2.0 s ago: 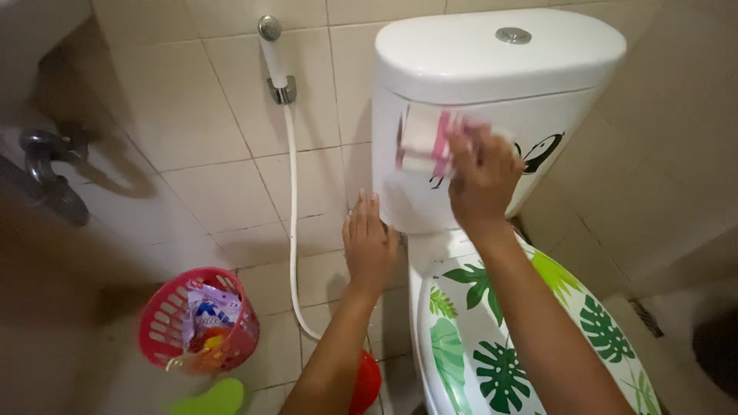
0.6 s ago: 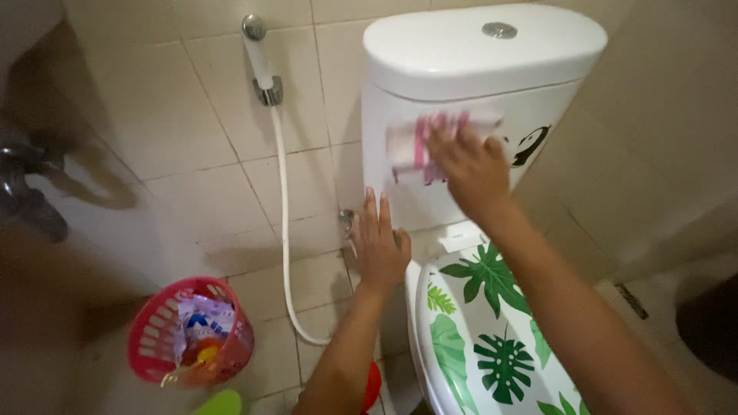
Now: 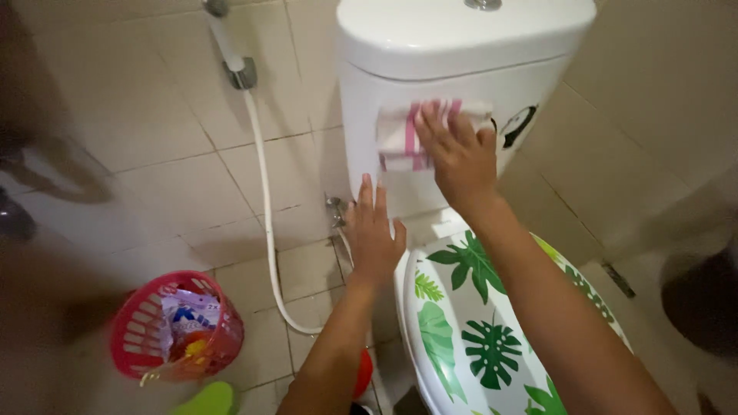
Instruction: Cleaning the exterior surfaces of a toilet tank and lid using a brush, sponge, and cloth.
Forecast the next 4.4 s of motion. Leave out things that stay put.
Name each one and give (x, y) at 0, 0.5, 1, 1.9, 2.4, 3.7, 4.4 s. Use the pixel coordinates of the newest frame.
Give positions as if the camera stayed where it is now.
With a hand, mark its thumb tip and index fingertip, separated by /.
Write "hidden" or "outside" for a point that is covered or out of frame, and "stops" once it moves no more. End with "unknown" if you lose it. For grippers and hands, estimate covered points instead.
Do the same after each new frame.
pink and white striped cloth: (429, 134) (420, 135) (418, 136) (394, 204) (388, 211) (398, 216) (444, 87)
left hand: (396, 221)/(379, 184) (378, 220)/(364, 184) (379, 221)/(359, 185) (381, 231)/(373, 192) (367, 227)/(370, 195) (379, 243)/(387, 214) (404, 111)/(429, 65)
right hand: (444, 144)/(422, 115) (436, 144)/(414, 114) (428, 146)/(405, 122) (399, 221)/(386, 206) (400, 228)/(393, 202) (416, 226)/(403, 205) (462, 95)/(448, 66)

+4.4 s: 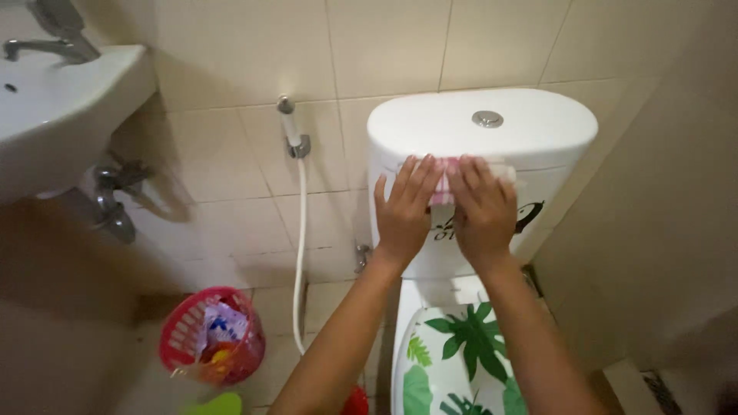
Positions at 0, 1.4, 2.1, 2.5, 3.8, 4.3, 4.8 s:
pink and white striped cloth: (450, 180) (471, 191) (443, 229) (439, 272) (495, 188) (483, 250) (479, 274)
left hand: (415, 193)/(437, 162) (432, 207)/(461, 182) (415, 241)/(430, 223) (418, 280)/(429, 266) (460, 204)/(483, 185) (455, 263)/(471, 247) (456, 294)/(469, 271)
right hand: (465, 188)/(453, 165) (490, 215)/(483, 177) (461, 242)/(446, 220) (453, 292)/(442, 263) (514, 210)/(501, 181) (496, 266)/(486, 243) (493, 290)/(482, 267)

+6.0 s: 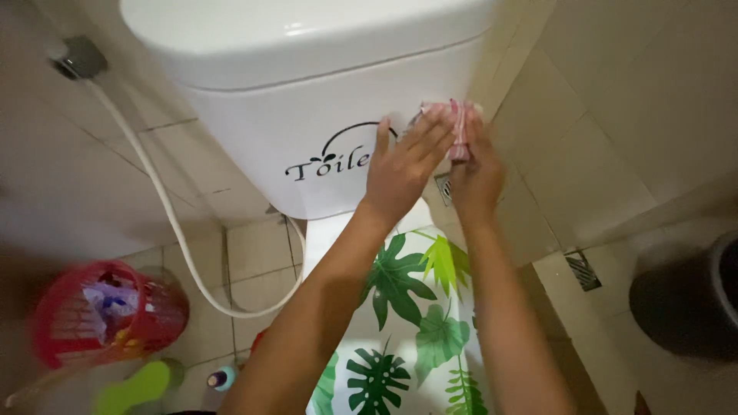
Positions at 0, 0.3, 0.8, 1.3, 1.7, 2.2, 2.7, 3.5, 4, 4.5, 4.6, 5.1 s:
pink and white striped cloth: (455, 129) (437, 177) (398, 209) (362, 234) (363, 225) (382, 159) (399, 192) (432, 138) (379, 223) (323, 125) (334, 145) (275, 167)
left hand: (432, 150)/(450, 131) (427, 197)/(443, 176) (375, 234)/(390, 214) (342, 255)/(342, 230) (348, 248)/(341, 217) (351, 194)/(366, 167) (372, 212)/(389, 191) (394, 163)/(418, 130) (350, 237)/(365, 211) (285, 154)/(298, 120) (293, 175)/(311, 140) (251, 191)/(258, 166)
right hand: (464, 146)/(467, 110) (440, 178)/(445, 159) (414, 227)/(411, 200) (382, 249)/(374, 230) (382, 243)/(371, 224) (403, 189)/(399, 170) (422, 208)/(412, 190) (445, 163)/(438, 123) (403, 232)/(389, 214) (363, 160)/(331, 117) (370, 170)/(340, 136) (310, 182)/(289, 162)

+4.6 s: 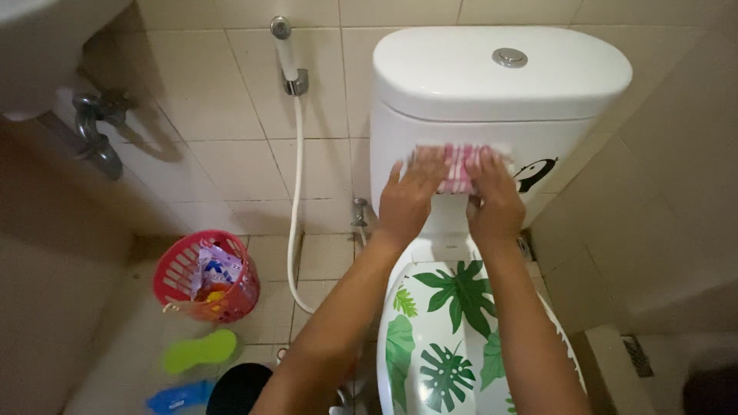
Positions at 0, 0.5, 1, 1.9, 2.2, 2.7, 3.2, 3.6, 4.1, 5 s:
pink and white striped cloth: (460, 168) (424, 174) (420, 152) (402, 235) (431, 167) (434, 197) (458, 156) (435, 169) (413, 205) (388, 194)
left hand: (422, 185)/(445, 162) (398, 189)/(411, 172) (390, 174)/(403, 135) (382, 253)/(392, 229) (396, 187)/(414, 154) (411, 209)/(423, 191) (434, 174)/(450, 142) (416, 178)/(426, 157) (398, 217)/(408, 197) (375, 209)/(377, 180)
right hand: (480, 192)/(468, 162) (447, 189)/(440, 171) (440, 174)/(428, 147) (422, 252)/(408, 233) (458, 191)/(442, 156) (456, 221)/(442, 191) (474, 187)/(462, 146) (446, 194)/(437, 156) (429, 233)/(418, 202) (401, 207)/(389, 189)

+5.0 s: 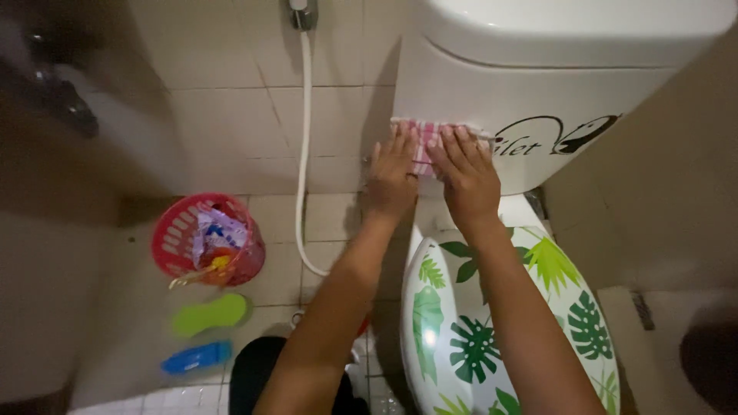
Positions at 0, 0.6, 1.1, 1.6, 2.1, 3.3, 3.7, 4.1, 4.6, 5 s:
pink and white striped cloth: (429, 149) (544, 102) (528, 161) (482, 200) (484, 201) (665, 109) (595, 152) (539, 193) (541, 188) (536, 193)
left hand: (409, 166)/(416, 131) (494, 124)/(530, 84) (493, 181)/(520, 151) (460, 214)/(469, 193) (465, 222)/(473, 193) (637, 127)/(685, 88) (581, 169)/(601, 135) (524, 205)/(542, 182) (516, 202)/(537, 181) (521, 206)/(533, 186)
right hand: (443, 164)/(433, 142) (567, 128)/(561, 88) (542, 184)/(542, 145) (499, 222)/(492, 194) (501, 219)/(495, 194) (644, 131)/(680, 85) (585, 172)/(603, 138) (538, 200)/(546, 180) (533, 205)/(548, 176) (530, 210)/(540, 181)

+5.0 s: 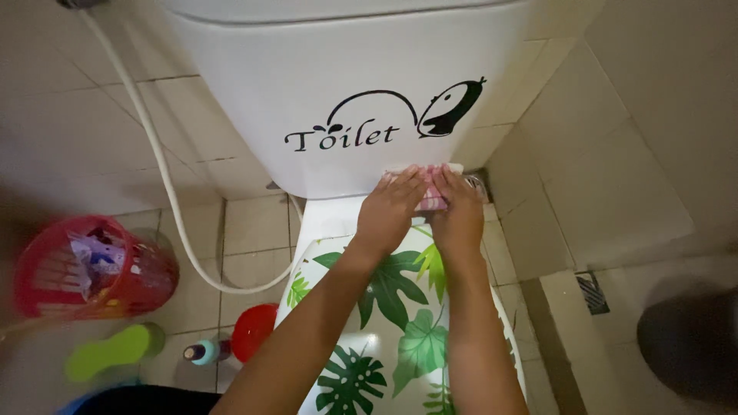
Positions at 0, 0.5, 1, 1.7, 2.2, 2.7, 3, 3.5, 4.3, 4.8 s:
pink and white striped cloth: (430, 188) (421, 190) (290, 70) (217, 41) (276, 130) (251, 125) (212, 13) (274, 132) (262, 90) (304, 188)
left hand: (413, 205)/(425, 181) (398, 208)/(418, 185) (238, 100)/(256, 40) (177, 83)/(181, 14) (240, 150)/(255, 114) (215, 157)/(235, 119) (168, 57)/outside (236, 153)/(260, 124) (228, 115)/(223, 69) (288, 210)/(287, 181)
right hand: (427, 208)/(433, 174) (430, 213)/(428, 176) (343, 114)/(294, 44) (294, 91)/(226, 18) (317, 161)/(276, 112) (300, 172)/(255, 118) (289, 88)/outside (320, 165)/(285, 122) (304, 128)/(263, 70) (336, 216)/(310, 180)

